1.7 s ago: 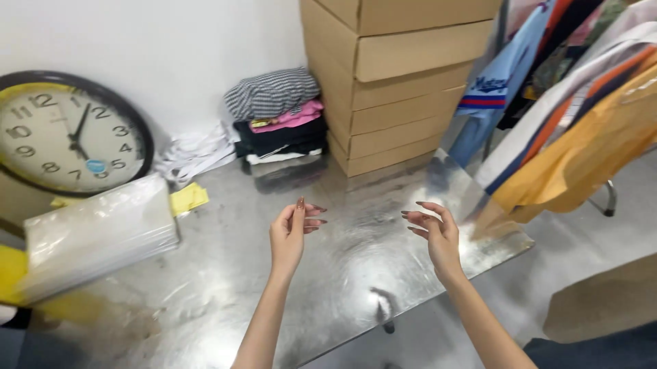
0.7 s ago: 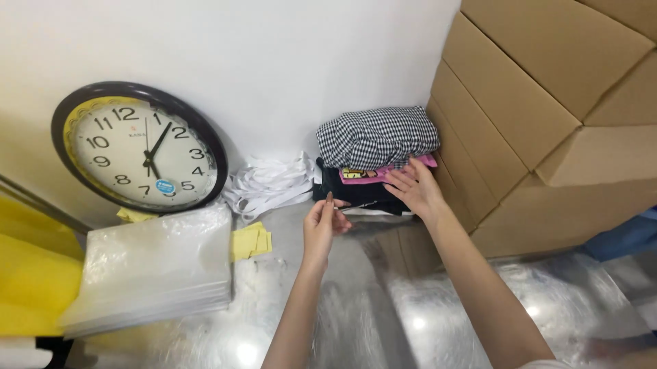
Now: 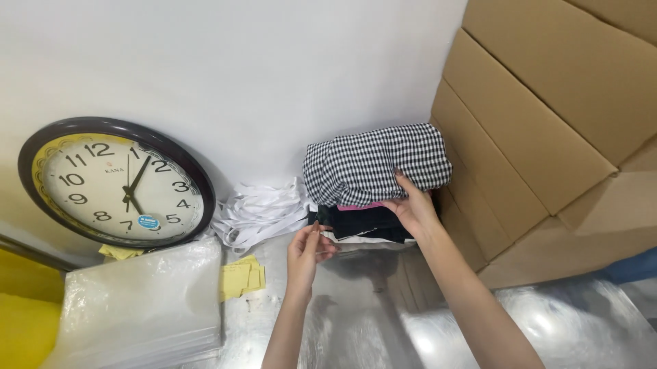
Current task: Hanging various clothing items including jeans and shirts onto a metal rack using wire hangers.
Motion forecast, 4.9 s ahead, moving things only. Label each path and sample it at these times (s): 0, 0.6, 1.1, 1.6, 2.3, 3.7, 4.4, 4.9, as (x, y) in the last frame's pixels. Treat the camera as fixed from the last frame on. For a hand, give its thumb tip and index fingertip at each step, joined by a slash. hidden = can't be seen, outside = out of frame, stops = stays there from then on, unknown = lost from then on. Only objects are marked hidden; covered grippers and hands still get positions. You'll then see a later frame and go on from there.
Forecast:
black-and-white checkered dress: (376, 164) (459, 342) outside outside hidden hidden hidden hidden
left hand: (316, 229)/(325, 228) (379, 277)/(413, 298) outside outside unknown
right hand: (395, 172)/(401, 171) (472, 342)/(472, 318) outside unknown

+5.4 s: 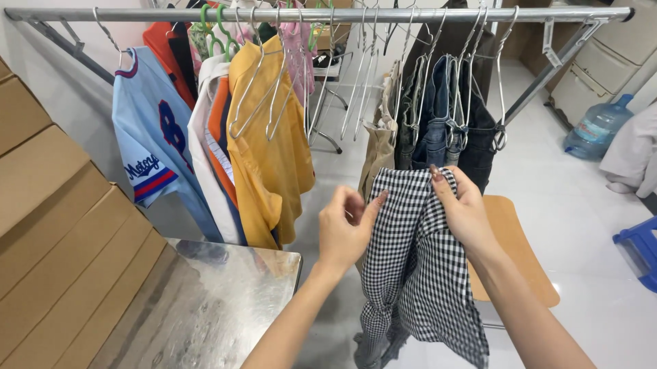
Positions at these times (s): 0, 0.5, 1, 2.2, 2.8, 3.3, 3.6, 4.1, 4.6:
black-and-white checkered dress: (421, 256) (393, 265) (384, 257) (321, 251) (285, 231) (303, 236) (308, 243) (316, 250) (322, 246)
silver wire hanger: (305, 82) (305, 82) (305, 82) (305, 82) (287, 78) (312, 83) (392, 119) (433, 185) (420, 190)
left hand: (383, 199)/(361, 206) (400, 205)/(398, 208) (319, 214)/(304, 208) (303, 165)/(303, 167) (261, 161)/(263, 164) (281, 151)/(282, 154) (281, 143)/(280, 147) (307, 142)/(300, 147) (328, 150)/(319, 154)
right hand: (438, 174)/(426, 176) (402, 189)/(403, 202) (480, 157)/(476, 174) (333, 132)/(323, 122) (279, 117)/(280, 113) (336, 115)/(325, 107) (478, 200)/(443, 170) (556, 267)/(524, 255) (542, 273)/(515, 262)

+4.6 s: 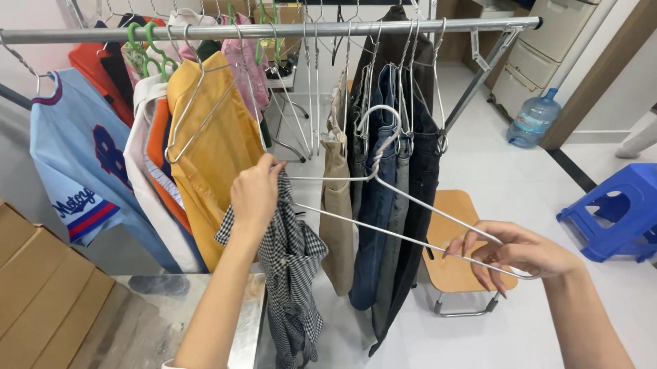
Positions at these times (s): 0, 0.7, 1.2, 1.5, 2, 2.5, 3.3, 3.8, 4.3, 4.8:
black-and-white checkered dress: (287, 261) (301, 257) (309, 261) (302, 257) (322, 268) (320, 267) (328, 273) (350, 267) (340, 274) (361, 289)
silver wire hanger: (378, 195) (371, 197) (413, 208) (323, 178) (305, 197) (304, 194) (354, 206) (390, 189) (371, 201) (360, 214)
left hand: (284, 163)/(276, 168) (280, 176)/(259, 180) (306, 178)/(282, 181) (233, 181)/(223, 194) (226, 205)/(209, 215) (226, 205)/(211, 212) (277, 208)/(262, 215) (204, 211)/(209, 212) (276, 207)/(272, 200) (284, 198)/(285, 197)
right hand: (494, 262)/(469, 255) (493, 254)/(465, 271) (362, 226)/(353, 219) (414, 227)/(411, 226) (458, 221)/(463, 214) (467, 219)/(467, 213) (410, 210)/(406, 207) (445, 198)/(443, 194) (430, 208)/(427, 206) (435, 274)/(415, 236)

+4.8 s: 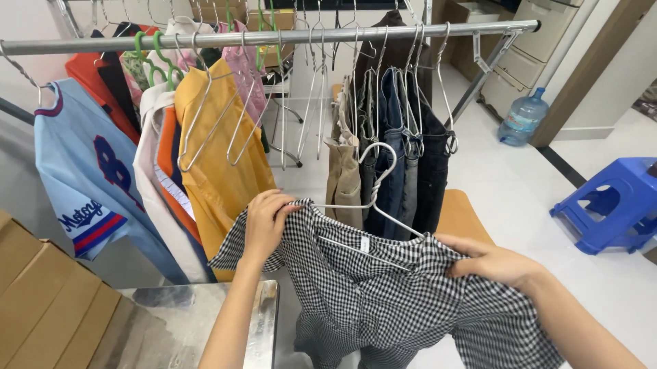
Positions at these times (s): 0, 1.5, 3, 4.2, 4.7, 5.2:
black-and-white checkered dress: (375, 292) (343, 184) (338, 172) stops
silver wire hanger: (372, 217) (345, 84) (329, 78) hidden hidden hidden
left hand: (293, 204)/(295, 202) (318, 141)/(324, 115) (172, 207)/(173, 185) outside outside outside
right hand: (449, 274)/(425, 237) (344, 132)/(339, 106) (301, 158)/(295, 133) outside outside outside

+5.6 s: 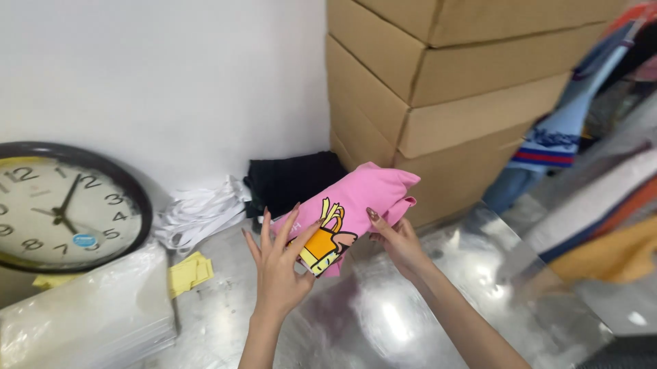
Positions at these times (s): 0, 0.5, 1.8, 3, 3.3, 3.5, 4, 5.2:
pink printed T-shirt: (349, 213) (544, 314) outside outside outside outside outside outside
left hand: (305, 271)/(319, 223) (480, 284)/(505, 269) outside outside outside outside outside outside
right hand: (374, 219)/(374, 214) (592, 329)/(578, 316) outside outside outside outside outside outside

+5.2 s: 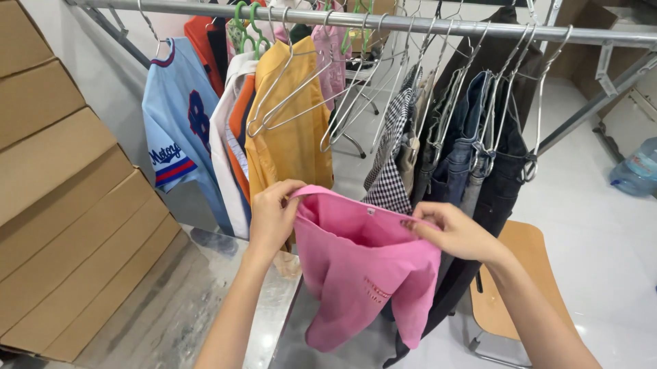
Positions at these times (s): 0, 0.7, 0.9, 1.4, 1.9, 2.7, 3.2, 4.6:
pink printed T-shirt: (364, 266) (318, 225) (323, 224) (333, 253) (308, 281) (325, 269) (333, 270) (316, 241)
silver wire hanger: hidden (403, 96) (411, 94) (450, 132) (446, 246) (409, 238) (432, 203) (388, 174)
left hand: (299, 194)/(309, 187) (330, 171)/(334, 168) (335, 172)/(339, 167) (340, 176)/(344, 173) (293, 185)/(305, 177) (364, 198)/(368, 192) (338, 166)/(317, 175) (300, 148)/(287, 160)
right hand: (417, 229)/(411, 235) (392, 133)/(387, 121) (403, 120)/(399, 107) (472, 188)/(459, 173) (553, 337)/(499, 319) (474, 313)/(446, 287) (529, 274)/(485, 270) (370, 281)/(380, 254)

